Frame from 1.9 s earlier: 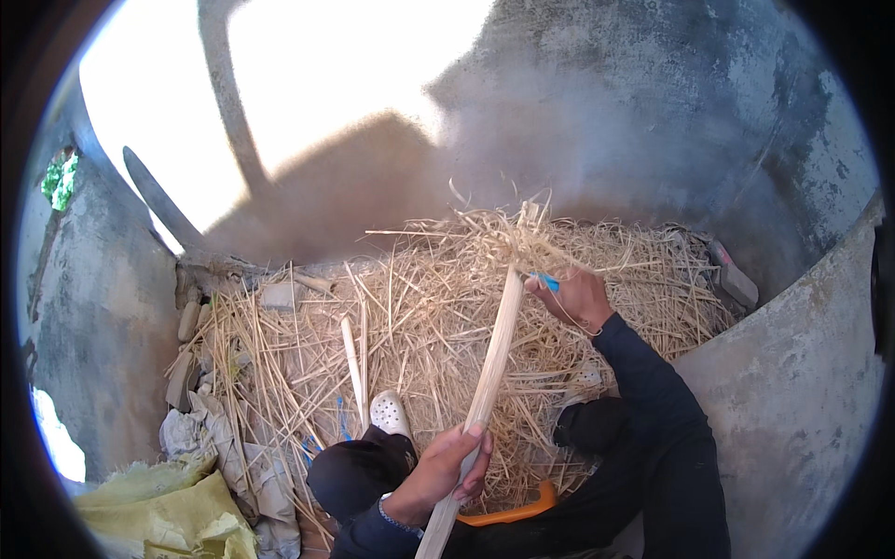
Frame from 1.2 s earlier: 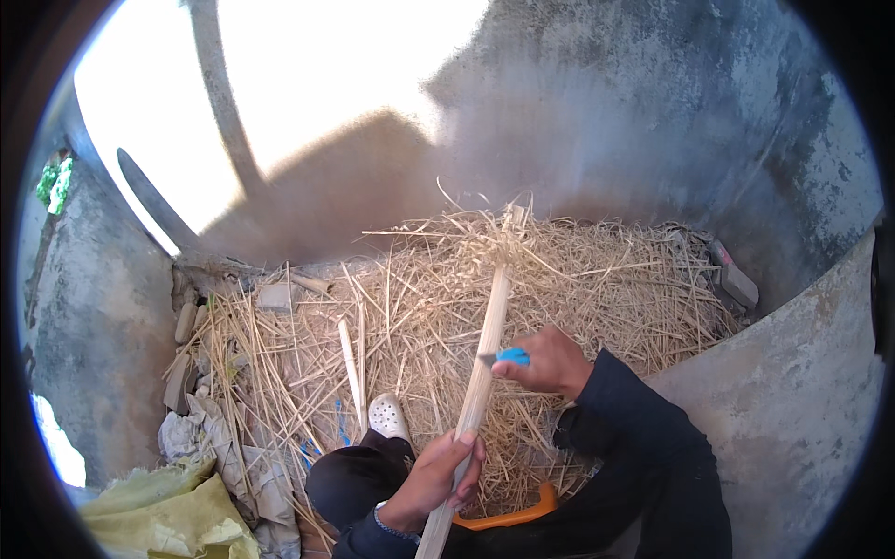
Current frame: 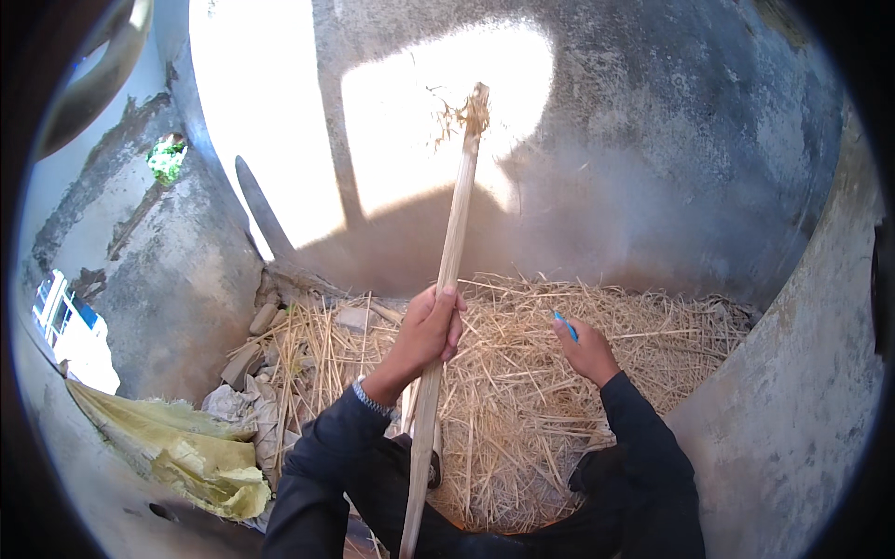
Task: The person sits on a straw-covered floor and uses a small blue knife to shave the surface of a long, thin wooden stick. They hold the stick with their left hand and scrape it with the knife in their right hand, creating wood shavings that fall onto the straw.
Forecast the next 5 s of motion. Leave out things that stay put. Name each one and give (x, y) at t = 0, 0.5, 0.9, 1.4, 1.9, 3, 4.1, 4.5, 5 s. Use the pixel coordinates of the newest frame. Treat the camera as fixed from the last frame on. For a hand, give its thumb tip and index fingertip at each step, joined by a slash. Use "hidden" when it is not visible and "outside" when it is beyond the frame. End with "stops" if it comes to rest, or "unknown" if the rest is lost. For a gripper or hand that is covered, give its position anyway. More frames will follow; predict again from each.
long pale wooden stick: (441, 314) (370, 208) (444, 367) (538, 383) (564, 375) (587, 369) (489, 411) (503, 417) (512, 414)
small blue utility knife: (568, 327) (579, 331) (553, 374) (589, 350) (612, 340) (618, 343) (496, 451) (529, 398) (556, 368)
left hand: (451, 284)/(462, 307) (318, 150)/(356, 154) (386, 369)/(422, 350) (503, 448)/(514, 436) (473, 489)/(465, 481) (505, 449)/(531, 470) (481, 478)/(479, 487) (487, 485)/(485, 493) (493, 490)/(498, 491)
right hand: (556, 323)/(565, 340) (560, 327)/(571, 343) (543, 354)/(531, 371) (579, 330)/(575, 350) (611, 316)/(593, 331) (622, 320)/(601, 333) (483, 454)/(518, 444) (512, 409)/(546, 395) (552, 346)/(569, 382)

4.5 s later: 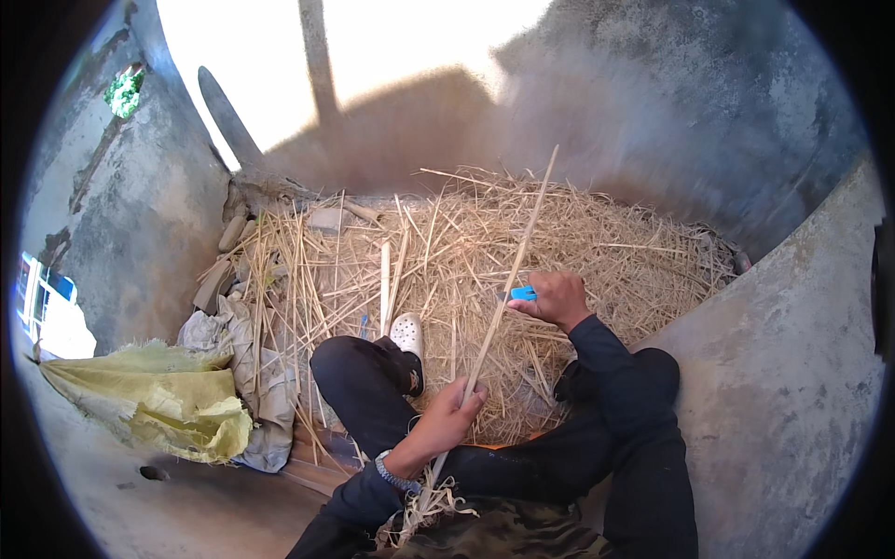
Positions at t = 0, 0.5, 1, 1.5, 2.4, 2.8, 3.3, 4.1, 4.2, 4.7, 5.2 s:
long pale wooden stick: (499, 313) (509, 309) (495, 302) (496, 300) (496, 303) (503, 308) (520, 314) (433, 280) (439, 260) (475, 266) (501, 275)
small blue utility knife: (523, 293) (553, 263) (497, 342) (503, 317) (534, 262) (545, 242) (581, 213) (540, 270) (532, 279) (488, 335) (515, 274)
left hand: (483, 391)/(481, 400) (489, 396)/(494, 397) (476, 376)/(487, 379) (478, 387)/(489, 387) (475, 395)/(488, 388) (473, 407)/(484, 403) (466, 445)/(477, 435) (388, 447)/(399, 439) (401, 426)/(410, 418) (461, 367)/(473, 361) (478, 384)/(490, 373)
right hand: (506, 305)/(541, 292) (550, 239)/(565, 280) (481, 352)/(514, 346) (488, 329)/(524, 321) (531, 238)/(548, 276) (534, 246)/(563, 245) (570, 214)/(593, 220) (621, 185)/(628, 214) (597, 201)/(611, 232) (473, 350)/(511, 333) (495, 291)/(535, 285)

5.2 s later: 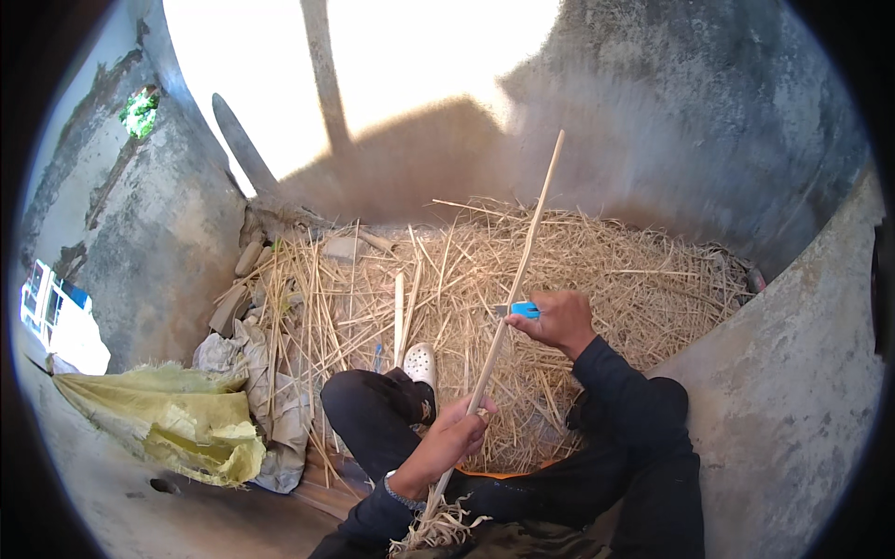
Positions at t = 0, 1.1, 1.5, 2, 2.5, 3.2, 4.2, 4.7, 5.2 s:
long pale wooden stick: (508, 313) (483, 306) (502, 329) (496, 304) (536, 309) (511, 304) (533, 316) (487, 309) (502, 313)
small blue utility knife: (523, 310) (575, 255) (540, 277) (562, 257) (575, 277) (520, 324) (574, 254) (503, 361) (509, 352)
left hand: (484, 419)/(496, 409) (447, 446)/(458, 436) (458, 465)/(468, 455) (450, 450)/(468, 445) (478, 450)/(495, 443) (474, 427)/(488, 408) (486, 451)/(499, 429) (469, 438)/(470, 407) (473, 448)/(469, 411)
right hand: (503, 328)/(543, 320) (559, 248)/(579, 271) (519, 288)/(553, 284) (557, 248)/(573, 283) (556, 264)/(561, 283) (498, 344)/(532, 341) (558, 257)/(591, 265) (486, 368)/(522, 360) (494, 359)/(529, 356)

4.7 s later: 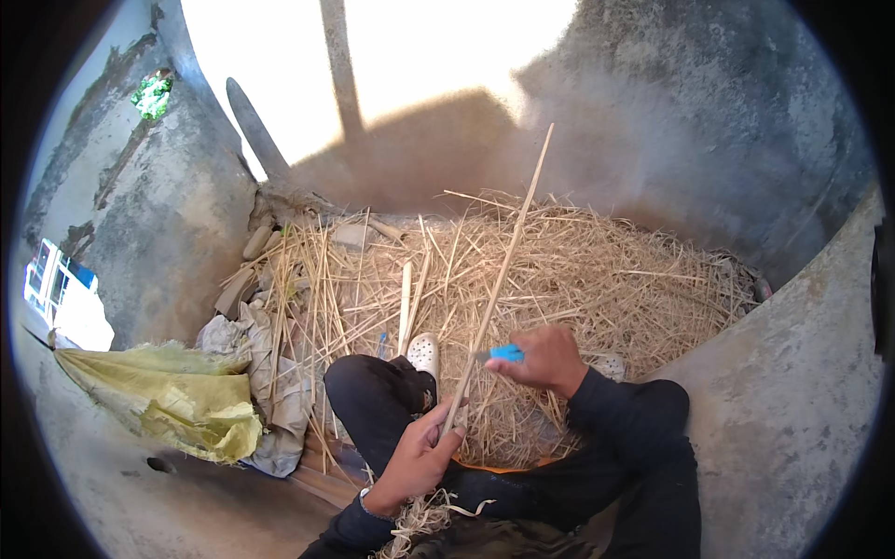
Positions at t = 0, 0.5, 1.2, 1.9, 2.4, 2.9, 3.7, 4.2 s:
long pale wooden stick: (491, 300) (506, 306) (588, 319) (512, 304) (525, 305) (572, 325) (535, 297) (557, 312)
small blue utility knife: (505, 354) (512, 345) (519, 334) (527, 323) (541, 309) (552, 295) (570, 271) (615, 263)
left hand: (466, 429)/(469, 398) (470, 439)/(468, 402) (478, 482)/(497, 455) (463, 436)/(484, 417) (471, 442)/(490, 418) (481, 467)/(505, 451) (467, 454)/(486, 430) (472, 454)/(498, 442)
right hand: (487, 359)/(524, 354) (496, 351)/(531, 350) (587, 236)/(594, 275) (505, 332)/(542, 334) (519, 318)/(555, 321) (629, 224)/(630, 258) (544, 280)/(574, 292) (595, 250)/(601, 274)

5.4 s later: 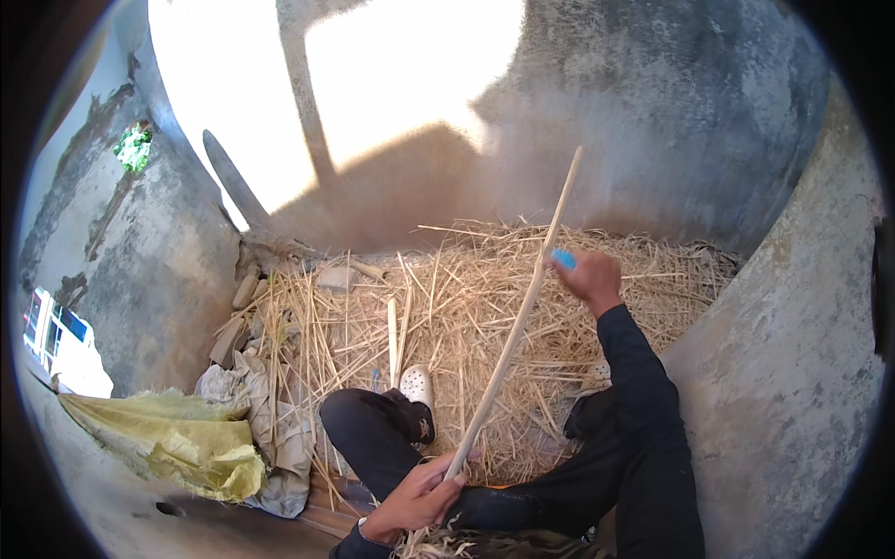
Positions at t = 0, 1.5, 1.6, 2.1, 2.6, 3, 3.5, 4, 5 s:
long pale wooden stick: (519, 324) (498, 308) (503, 312) (494, 313) (518, 323) (520, 305) (487, 303) (508, 301) (483, 293)
small blue utility knife: (564, 259) (517, 344) (534, 307) (499, 391) (575, 252) (580, 267) (501, 373) (541, 311) (549, 318)
left hand: (465, 481)/(478, 456) (461, 446)/(475, 452) (457, 450)/(472, 456) (456, 445)/(472, 452) (469, 458)/(483, 465) (462, 462)/(480, 469) (466, 437)/(478, 440) (481, 444)/(492, 448) (459, 448)/(470, 450)
right hand: (560, 249)/(588, 264) (492, 367)/(534, 357) (501, 340)/(538, 339) (483, 397)/(523, 379) (559, 250)/(582, 258) (564, 251)/(578, 278) (481, 396)/(525, 374) (515, 325)/(555, 319) (534, 328)/(562, 328)

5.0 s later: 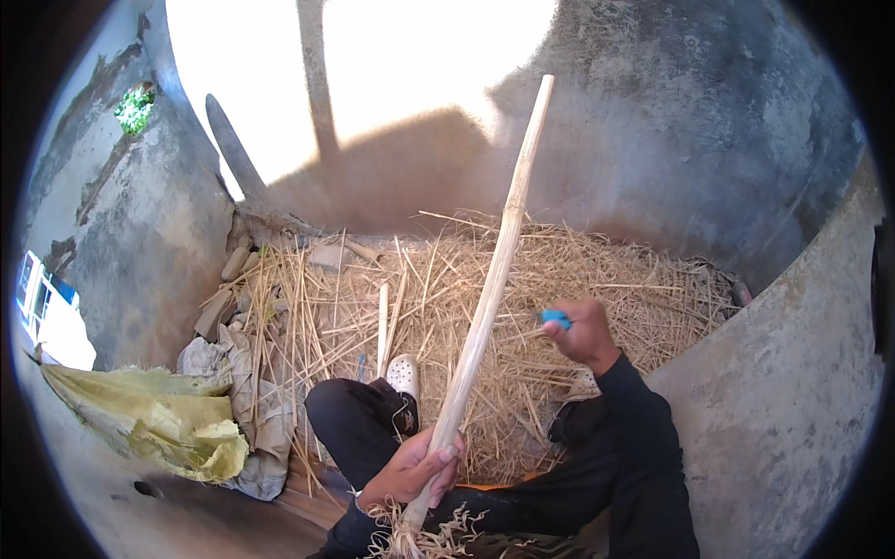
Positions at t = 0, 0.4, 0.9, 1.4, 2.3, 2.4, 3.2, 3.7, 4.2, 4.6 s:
long pale wooden stick: (492, 286) (501, 290) (510, 296) (572, 340) (501, 301) (501, 308) (539, 329) (512, 309) (494, 310) (497, 316)
small blue utility knife: (555, 319) (511, 357) (505, 379) (645, 238) (499, 387) (521, 327) (602, 254) (559, 306) (498, 384) (511, 346)
left hand: (454, 448)/(464, 450) (458, 450)/(467, 450) (463, 449)/(475, 451) (487, 489)/(499, 488) (466, 444)/(476, 438) (472, 450)/(479, 443) (483, 474)/(492, 468) (469, 448)/(482, 444) (464, 440)/(475, 437) (463, 442)/(475, 438)
right hand: (541, 328)/(566, 330) (490, 375)/(532, 363) (485, 391)/(528, 373) (626, 222)/(629, 251) (481, 389)/(524, 374) (501, 345)/(539, 342) (584, 247)/(598, 272) (537, 310)/(563, 325) (479, 395)/(520, 381) (488, 364)/(525, 359)

